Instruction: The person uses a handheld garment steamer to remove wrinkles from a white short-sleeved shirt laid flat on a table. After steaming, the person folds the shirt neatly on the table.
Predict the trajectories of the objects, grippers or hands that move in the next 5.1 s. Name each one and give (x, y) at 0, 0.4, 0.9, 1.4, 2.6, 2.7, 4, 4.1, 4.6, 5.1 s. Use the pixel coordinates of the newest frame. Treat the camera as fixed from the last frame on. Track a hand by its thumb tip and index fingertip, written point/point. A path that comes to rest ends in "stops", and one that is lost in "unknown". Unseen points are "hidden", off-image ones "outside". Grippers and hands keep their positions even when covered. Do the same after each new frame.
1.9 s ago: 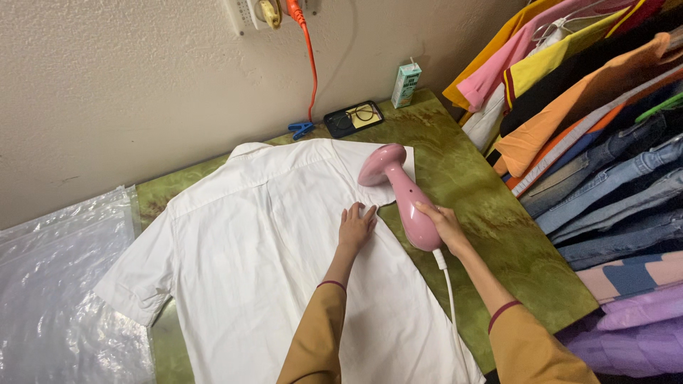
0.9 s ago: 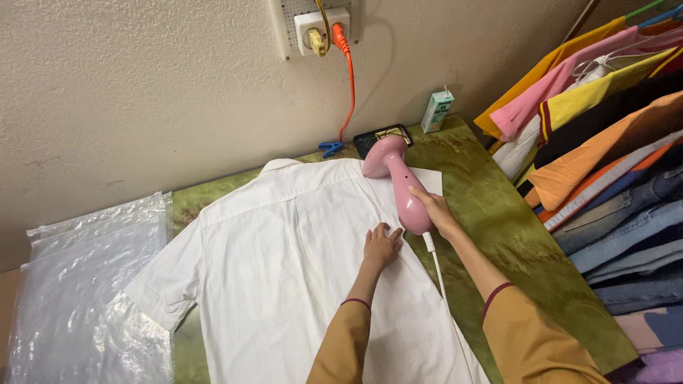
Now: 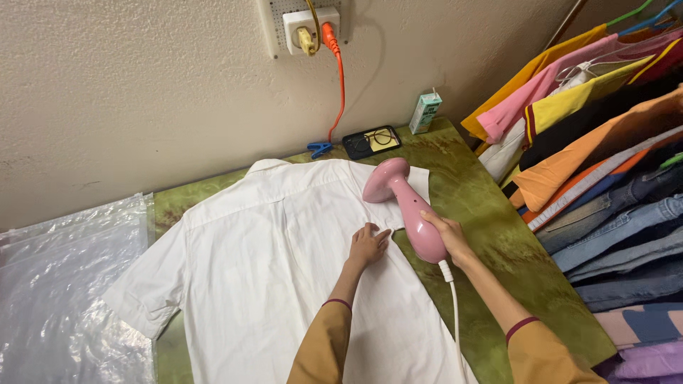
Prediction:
pink handheld garment steamer: (411, 205) (385, 185) (429, 223) (416, 189) (442, 225) (434, 231) (408, 198) (415, 208) (406, 196) (401, 197)
right hand: (417, 214)/(418, 227) (388, 195)/(392, 208) (436, 235)/(435, 246) (422, 203)/(422, 211) (452, 240)/(451, 249) (441, 246)/(440, 252) (419, 210)/(418, 219) (426, 220)/(424, 230) (416, 207)/(415, 219) (411, 205)/(411, 217)

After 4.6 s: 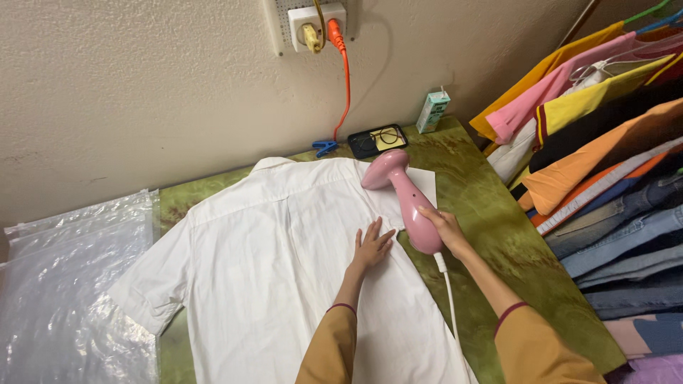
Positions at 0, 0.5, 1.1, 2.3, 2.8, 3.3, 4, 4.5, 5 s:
pink handheld garment steamer: (409, 197) (404, 198) (438, 226) (444, 213) (440, 196) (433, 268) outside outside (227, 322)
left hand: (391, 241)/(395, 232) (391, 241)/(395, 233) (391, 242)/(394, 232) (396, 240)/(394, 231) (372, 239)/(375, 230) (387, 287)/(395, 285) outside outside (232, 327)/(233, 322)
right hand: (418, 209)/(418, 221) (413, 206)/(413, 219) (453, 240)/(450, 249) (451, 227)/(449, 239) (446, 203)/(447, 219) (444, 288)/(443, 294) outside (316, 359)/(317, 333) (277, 326)/(280, 297)

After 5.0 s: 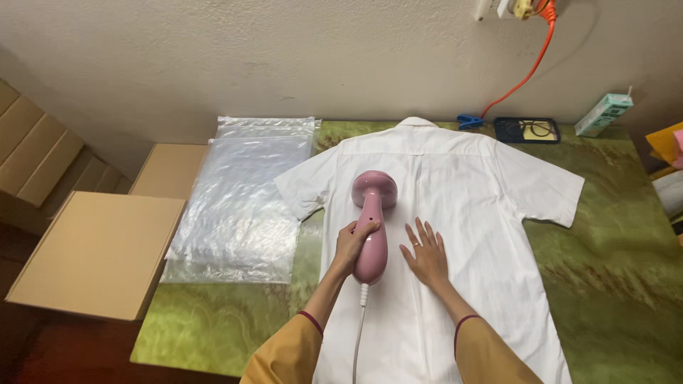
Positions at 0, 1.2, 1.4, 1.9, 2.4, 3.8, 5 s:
pink handheld garment steamer: (371, 221) (366, 160) (369, 180) (404, 164) (404, 153) (394, 226) (378, 221)
left hand: (378, 223)/(371, 225) (372, 158)/(363, 165) (375, 179)/(368, 185) (413, 164)/(403, 169) (416, 148)/(402, 157) (402, 228)/(389, 230) (388, 225)/(377, 222)
right hand: (400, 244)/(406, 226) (416, 223)/(422, 204) (416, 224)/(422, 205) (415, 222)/(422, 204) (415, 223)/(422, 204) (427, 254)/(434, 235) (426, 256)/(436, 236)

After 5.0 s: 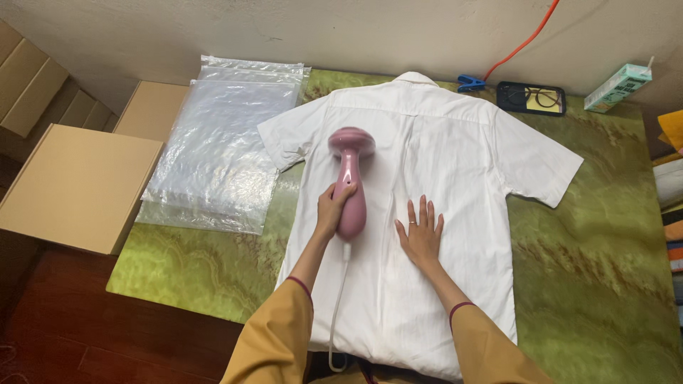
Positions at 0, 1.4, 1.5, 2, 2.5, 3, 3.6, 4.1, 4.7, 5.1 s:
pink handheld garment steamer: (349, 181) (320, 229) (335, 218) (344, 275) (358, 234) (348, 303) (347, 333) (353, 289) (328, 260) (282, 311)
left hand: (356, 186)/(349, 183) (324, 237)/(320, 230) (340, 225)/(335, 219) (351, 285)/(343, 269) (366, 241)/(358, 231) (359, 314)/(349, 295) (360, 349)/(351, 325) (364, 302)/(353, 282) (332, 271)/(328, 261) (291, 324)/(289, 304)
right hand: (397, 222)/(410, 203) (396, 249)/(407, 233) (394, 257)/(406, 238) (392, 262)/(406, 243) (389, 301)/(404, 277) (388, 306)/(404, 283) (391, 336)/(406, 309) stops

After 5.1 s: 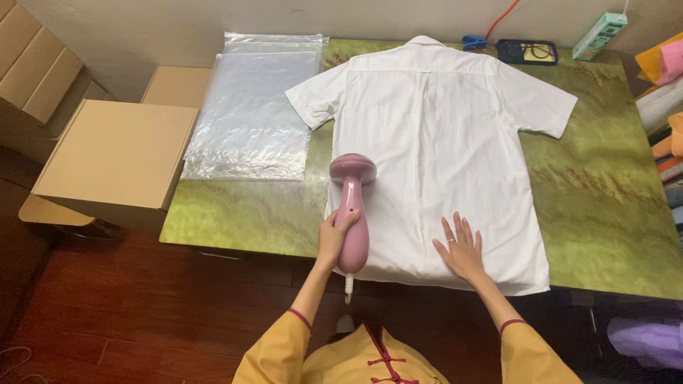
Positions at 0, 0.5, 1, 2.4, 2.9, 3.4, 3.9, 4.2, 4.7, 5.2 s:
pink handheld garment steamer: (351, 209) (358, 173) (355, 249) (407, 203) (411, 283) (413, 263) (410, 289) (402, 304) (383, 262) (360, 300)
left hand: (364, 213)/(353, 209) (368, 175)/(358, 175) (368, 254)/(357, 246) (421, 206)/(404, 203) (427, 291)/(406, 278) (428, 270)/(410, 260) (424, 298)/(406, 285) (417, 314)/(398, 296) (397, 268)/(384, 258) (372, 308)/(357, 294)
right hand: (434, 241)/(443, 221) (431, 238)/(443, 219) (435, 238)/(446, 218) (437, 277)/(446, 251) (439, 277)/(446, 252) (448, 297)/(449, 266) (447, 295)/(447, 262) (448, 296)/(448, 262) (446, 294)/(447, 261) (417, 273)/(413, 248)

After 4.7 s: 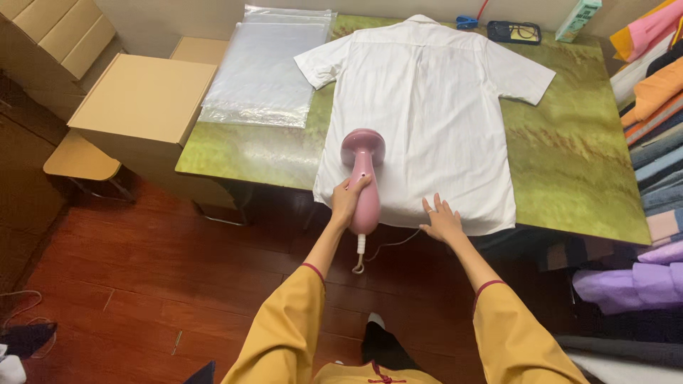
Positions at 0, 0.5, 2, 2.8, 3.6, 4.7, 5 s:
pink handheld garment steamer: (363, 177) (341, 206) (339, 222) (331, 220) (370, 219) (389, 199) (379, 220)
left hand: (373, 177)/(365, 178) (349, 208)/(339, 206) (346, 226)/(337, 221) (337, 224)/(328, 218) (379, 221)/(368, 217) (399, 200)/(386, 200) (388, 223)/(377, 219)
right hand: (421, 227)/(424, 201) (395, 204)/(394, 185) (393, 215)/(389, 188) (405, 225)/(401, 197) (406, 226)/(401, 199) (434, 236)/(434, 207) (433, 235)/(435, 208)

